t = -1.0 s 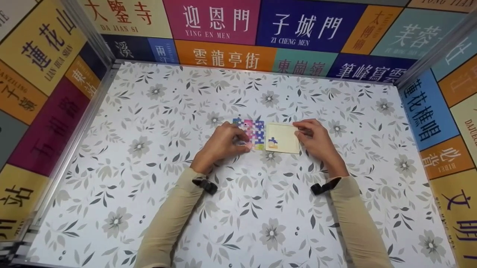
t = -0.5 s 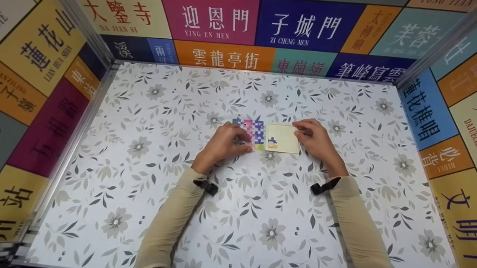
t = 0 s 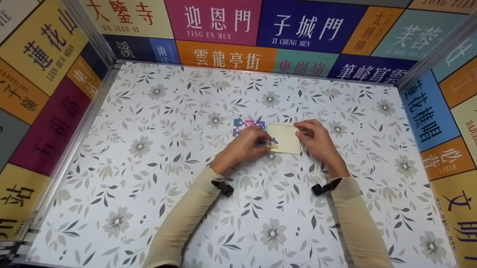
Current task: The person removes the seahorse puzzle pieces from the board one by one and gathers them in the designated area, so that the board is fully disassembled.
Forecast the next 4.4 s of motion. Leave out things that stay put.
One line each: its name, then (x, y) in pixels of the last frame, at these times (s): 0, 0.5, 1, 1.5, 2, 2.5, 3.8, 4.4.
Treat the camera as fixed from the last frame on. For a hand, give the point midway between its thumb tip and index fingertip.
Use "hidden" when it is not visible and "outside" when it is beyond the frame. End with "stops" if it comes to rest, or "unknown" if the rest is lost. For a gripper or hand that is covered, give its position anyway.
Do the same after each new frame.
blue and yellow puzzle piece: (274, 144) (274, 145) (274, 144) (274, 143) (274, 143) (274, 145) (241, 139) (238, 144)
left hand: (274, 142) (281, 142) (280, 141) (280, 140) (280, 140) (280, 143) (248, 135) (242, 142)

